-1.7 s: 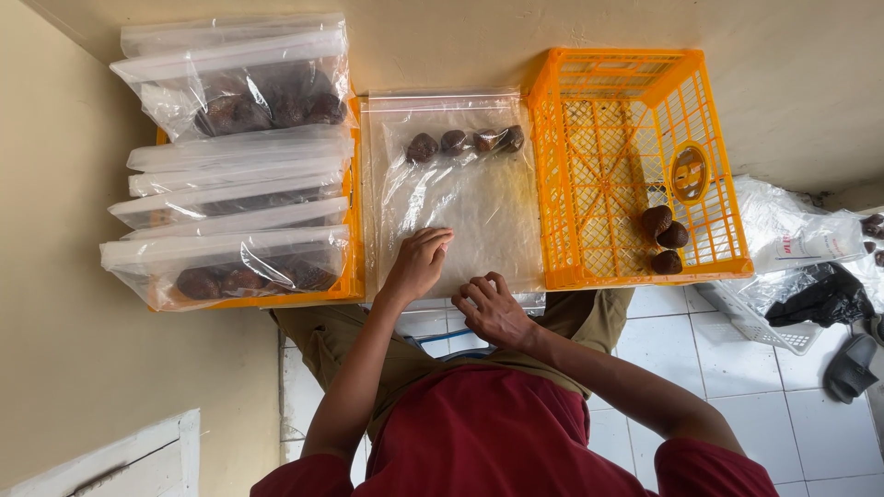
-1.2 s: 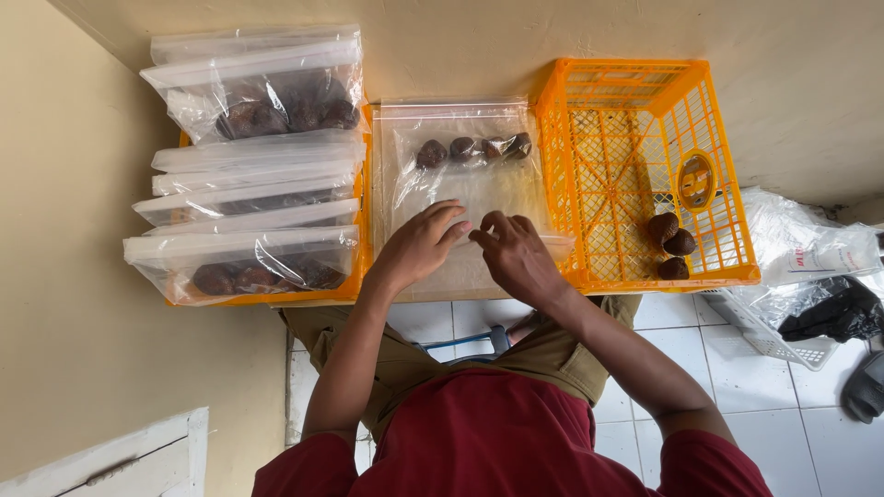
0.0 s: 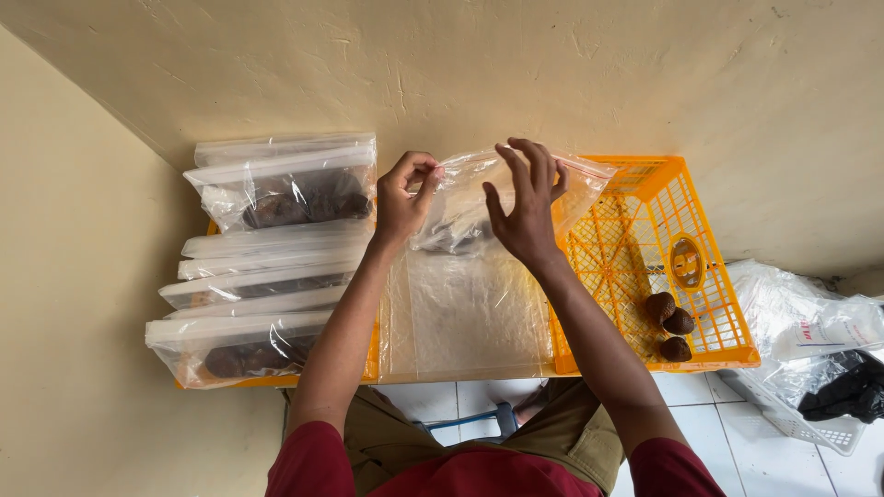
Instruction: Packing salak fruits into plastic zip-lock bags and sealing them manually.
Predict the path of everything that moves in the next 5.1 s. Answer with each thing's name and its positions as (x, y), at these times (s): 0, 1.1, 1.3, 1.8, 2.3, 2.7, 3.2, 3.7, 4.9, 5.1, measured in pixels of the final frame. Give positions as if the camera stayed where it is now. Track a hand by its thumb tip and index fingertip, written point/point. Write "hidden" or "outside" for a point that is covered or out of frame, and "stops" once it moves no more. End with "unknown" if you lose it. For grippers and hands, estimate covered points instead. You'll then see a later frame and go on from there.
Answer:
clear zip-lock bag of salak fruits: (495, 204) (499, 214) (499, 216) (498, 221) (498, 221) (499, 222) (497, 221) (492, 220) (484, 218) (479, 215)
left hand: (440, 168)/(435, 165) (448, 198)/(449, 199) (447, 196)/(448, 199) (443, 195)/(445, 197) (440, 195)/(442, 195) (449, 198)/(451, 200) (450, 196)/(450, 200) (449, 191)/(447, 195) (456, 197)/(458, 197) (448, 193)/(452, 195)
right hand: (488, 184)/(497, 148) (456, 196)/(453, 196) (456, 196)/(453, 198) (457, 195)/(457, 197) (457, 199)/(458, 197) (457, 201)/(459, 199) (459, 201)/(460, 197) (463, 197)/(463, 196) (465, 196)/(465, 201) (470, 193)/(468, 194)

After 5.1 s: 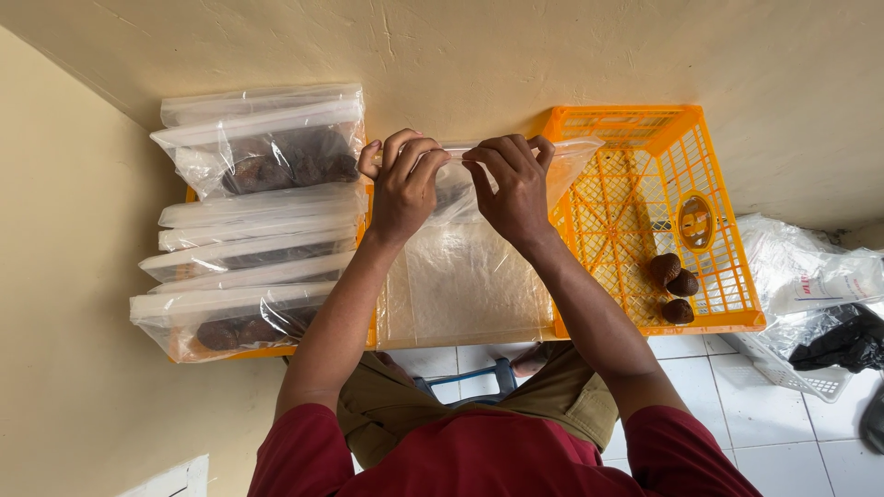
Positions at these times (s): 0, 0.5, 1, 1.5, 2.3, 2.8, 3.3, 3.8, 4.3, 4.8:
clear zip-lock bag of salak fruits: (478, 179) (474, 180) (469, 180) (461, 187) (452, 192) (451, 192) (449, 185) stops
left hand: (444, 155)/(448, 156) (457, 159)/(458, 157) (466, 165)/(465, 160) (466, 161)/(464, 165) (475, 163)/(474, 168) (476, 161)/(476, 168) (475, 163)/(474, 170) (471, 160)/(472, 165) (470, 163)/(474, 168) (479, 167)/(478, 170)
right hand: (469, 154)/(466, 156) (470, 159)/(472, 161) (474, 161)/(475, 164) (475, 162)/(475, 165) (483, 163)/(486, 169) (488, 166)/(489, 170) (488, 169)/(487, 171) (488, 168)/(491, 165) (486, 174)/(487, 165) (486, 168)/(486, 172)

